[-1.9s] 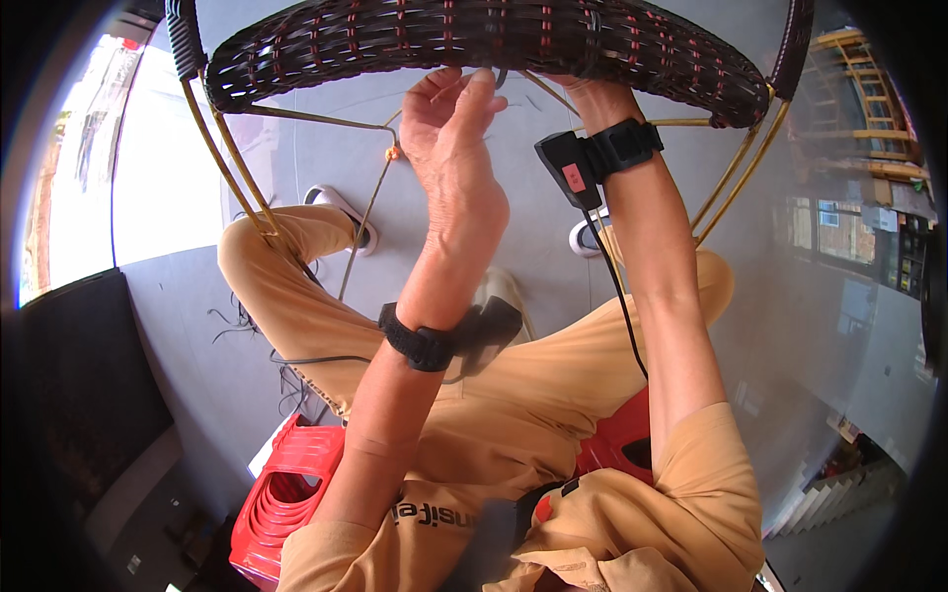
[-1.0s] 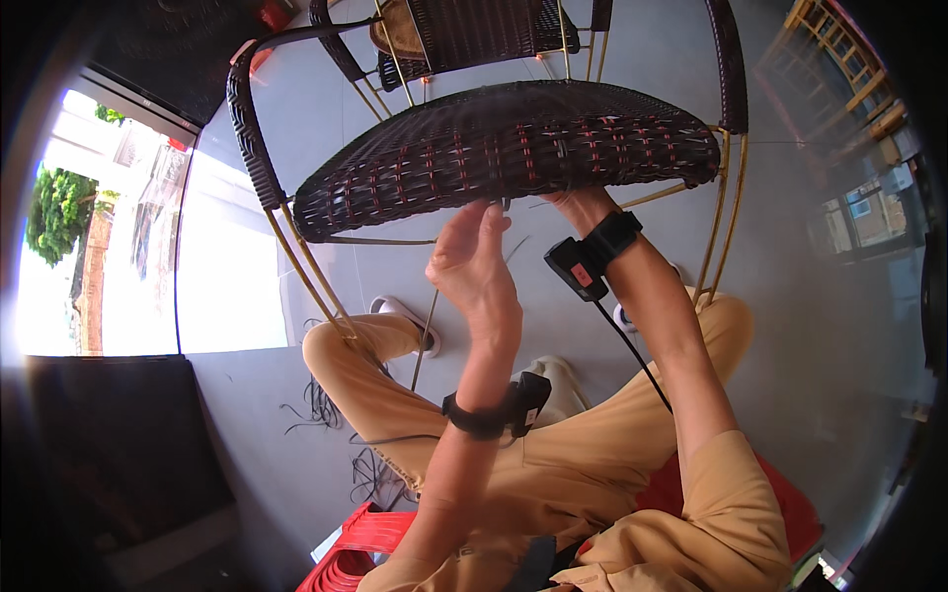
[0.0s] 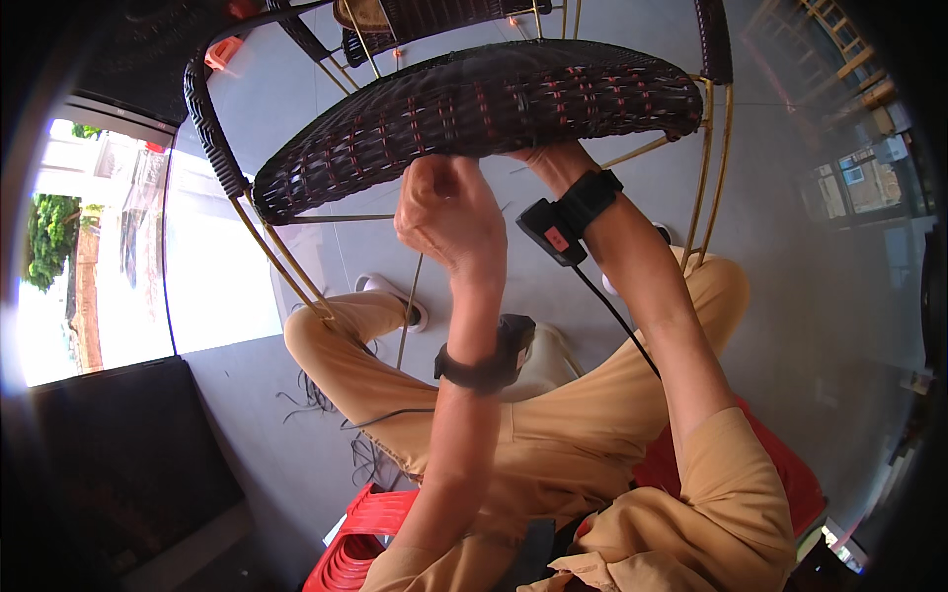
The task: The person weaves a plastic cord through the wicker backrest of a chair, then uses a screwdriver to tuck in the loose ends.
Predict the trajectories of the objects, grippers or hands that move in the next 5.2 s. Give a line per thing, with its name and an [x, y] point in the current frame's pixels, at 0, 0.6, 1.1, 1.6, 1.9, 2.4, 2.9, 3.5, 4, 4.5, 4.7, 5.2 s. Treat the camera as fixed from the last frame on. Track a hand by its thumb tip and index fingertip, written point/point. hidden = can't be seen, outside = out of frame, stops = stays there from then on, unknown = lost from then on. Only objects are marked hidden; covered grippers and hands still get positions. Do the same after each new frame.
dark plastic wicker strip: [452, 157] [453, 177] [478, 206] [471, 162] [478, 157] [492, 156] [483, 171] [487, 165] [473, 163] [462, 170] stops
left hand: [453, 159]/[455, 177] [453, 201]/[455, 209] [486, 228]/[492, 232] [454, 167]/[449, 152] [462, 161]/[479, 150] [473, 150]/[481, 141] [475, 159]/[477, 166] [480, 173]/[490, 167] [467, 185]/[484, 176] [464, 184]/[475, 176] [469, 185]/[470, 175] [460, 180]/[459, 172]
right hand: [530, 66]/[498, 70] [539, 133]/[530, 127] [467, 172]/[448, 184] [490, 182]/[470, 191] [501, 162]/[509, 157] [475, 188]/[474, 163] [475, 187]/[463, 172] [484, 188]/[486, 169] [476, 185]/[479, 186] [471, 182]/[471, 173] [473, 183]/[475, 174] [483, 199]/[484, 191]

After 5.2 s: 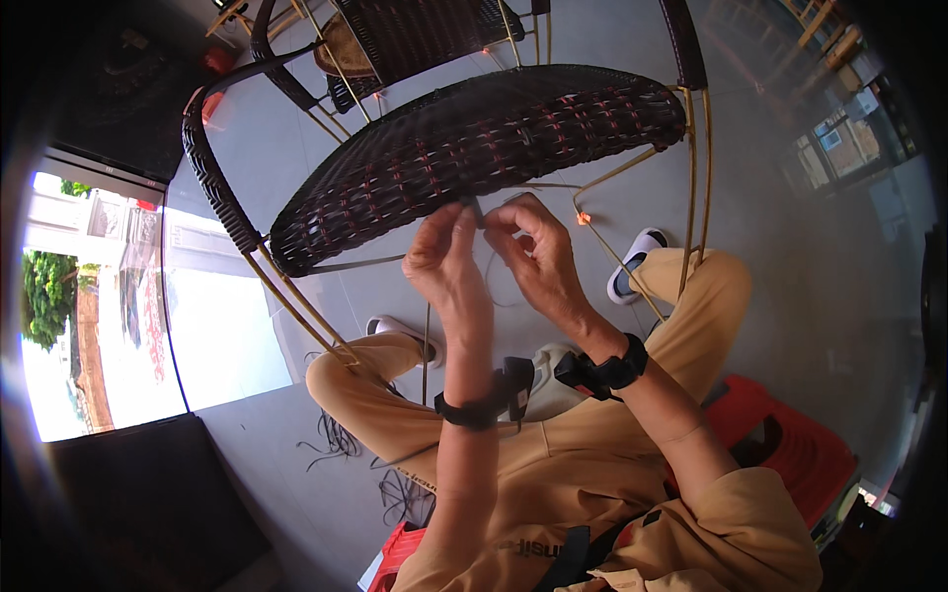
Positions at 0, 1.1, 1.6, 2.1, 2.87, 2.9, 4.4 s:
dark plastic wicker strip: [472, 207] [479, 209] [474, 203] [495, 203] [483, 202] [481, 203] hidden
left hand: [468, 216]/[465, 209] [475, 235]/[473, 224] [487, 217]/[491, 207] [486, 201]/[493, 197] [487, 233]/[494, 226] [486, 234]/[492, 227] [488, 214]/[504, 208]
right hand: [492, 232]/[491, 224] [506, 231]/[513, 233] [497, 239]/[502, 231] [502, 222]/[508, 221] [488, 215]/[472, 215] [489, 216]/[473, 218] [481, 208]/[469, 212]

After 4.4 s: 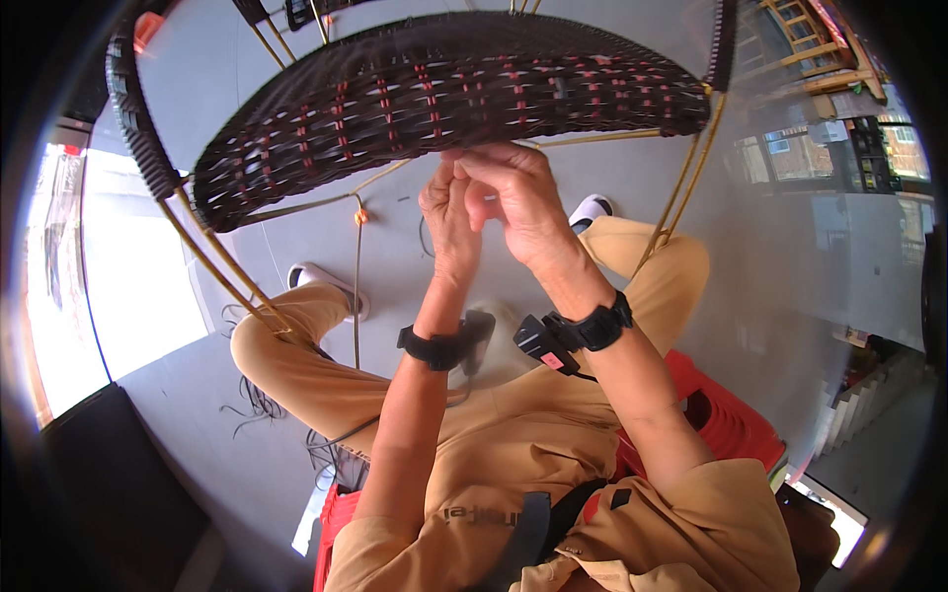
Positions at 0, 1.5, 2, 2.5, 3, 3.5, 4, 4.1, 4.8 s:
dark plastic wicker strip: hidden hidden hidden hidden hidden hidden [529, 160] [526, 164] [511, 171]
left hand: [462, 163]/[479, 158] [419, 145]/[468, 132] [414, 120]/[458, 122] [400, 136]/[452, 131] [460, 158]/[471, 145] [473, 140]/[483, 143] [475, 145]/[480, 148] [484, 146]/[489, 149] [491, 167]/[509, 171]
right hand: [464, 157]/[447, 158] [450, 172]/[484, 193] [473, 181]/[479, 213] [447, 212]/[475, 207] [491, 190]/[502, 200] [523, 137]/[525, 186] [562, 161]/[550, 158] [588, 178]/[595, 154] [519, 187]/[511, 178]

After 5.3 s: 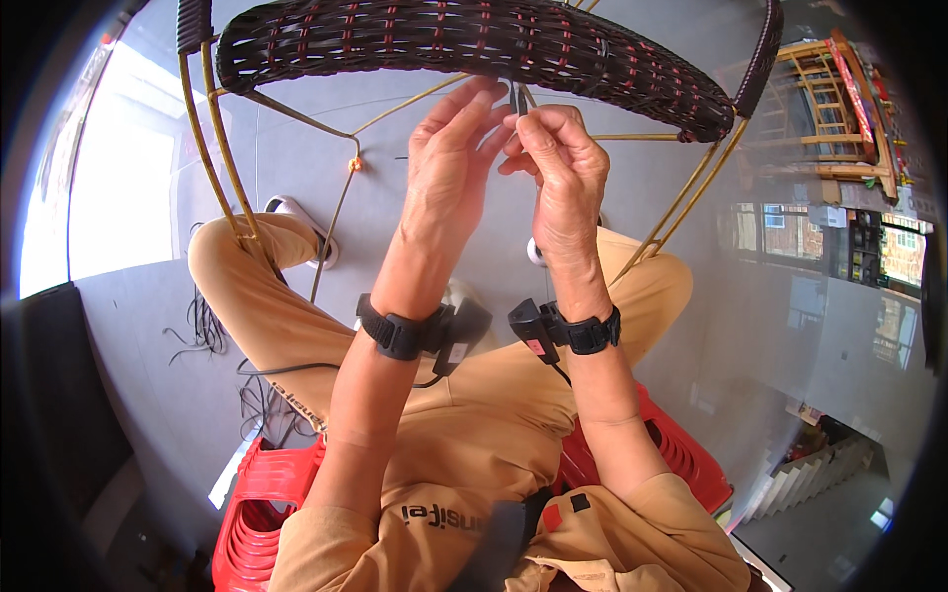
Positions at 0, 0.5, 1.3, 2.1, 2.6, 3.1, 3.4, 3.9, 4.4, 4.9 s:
dark plastic wicker strip: [517, 98] [518, 97] [498, 86] [503, 103] [503, 89] [502, 90] [494, 101] [497, 98] stops
left hand: [482, 94]/[491, 77] [480, 87]/[492, 75] [478, 87]/[477, 81] [483, 96]/[473, 87] [479, 112]/[460, 103] [470, 97]/[460, 88] [458, 89]/[459, 83] [470, 80]/[472, 80] [477, 79]/[470, 77] [483, 76]/[475, 78]
right hand: [522, 121]/[512, 119] [524, 111]/[514, 114] [487, 101]/[499, 116] [525, 101]/[512, 99] [505, 104]/[498, 100] [497, 103]/[492, 102] [517, 126]/[496, 129] [461, 205]/[452, 211] [439, 243]/[437, 251] [441, 248]/[440, 255]

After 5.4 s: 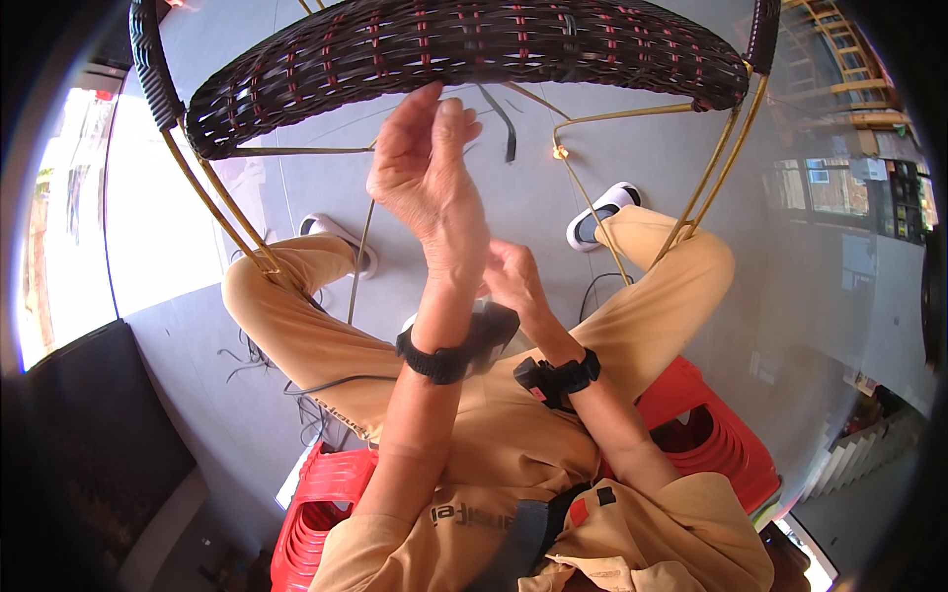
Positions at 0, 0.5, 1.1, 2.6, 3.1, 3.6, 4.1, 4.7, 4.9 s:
dark plastic wicker strip: [504, 123] [492, 112] [484, 109] [462, 101] [465, 99] [472, 98] stops
left hand: [457, 104]/[445, 85] [494, 162]/[487, 139] [472, 138]/[464, 127] [448, 112]/[442, 116] [433, 102]/[427, 111] [441, 93]/[433, 100] [441, 95]/[438, 94] [448, 95]/[444, 89] [448, 93]/[449, 85]
right hand: [466, 255]/[465, 261] [516, 146]/[509, 127] [499, 146]/[490, 132] [574, 94]/[576, 94] [522, 224]/[523, 219] [495, 254]/[494, 252] [490, 262]/[490, 264] [486, 272]/[490, 271] [486, 272]/[488, 272]

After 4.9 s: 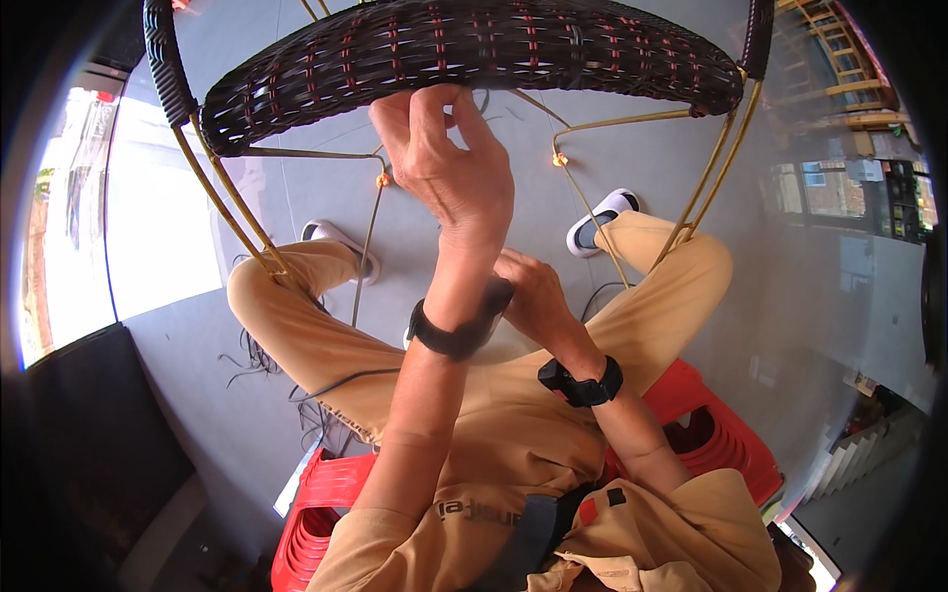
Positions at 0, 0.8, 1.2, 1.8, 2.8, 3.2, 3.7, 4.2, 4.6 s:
left hand: [458, 99]/[460, 90] [453, 95]/[451, 92] [457, 101]/[457, 95] [451, 97]/[456, 86] [455, 98]/[451, 91] [465, 100]/[455, 89] [471, 98]/[459, 89] [481, 89]/[474, 84] [479, 95]/[467, 88]
right hand: [491, 275]/[492, 275] [503, 270]/[504, 273] [501, 274]/[502, 277] [515, 282]/[504, 281] [505, 291]/[504, 277] [521, 266]/[524, 267] [527, 229]/[530, 224] [522, 241]/[529, 239] [538, 238]/[540, 237]

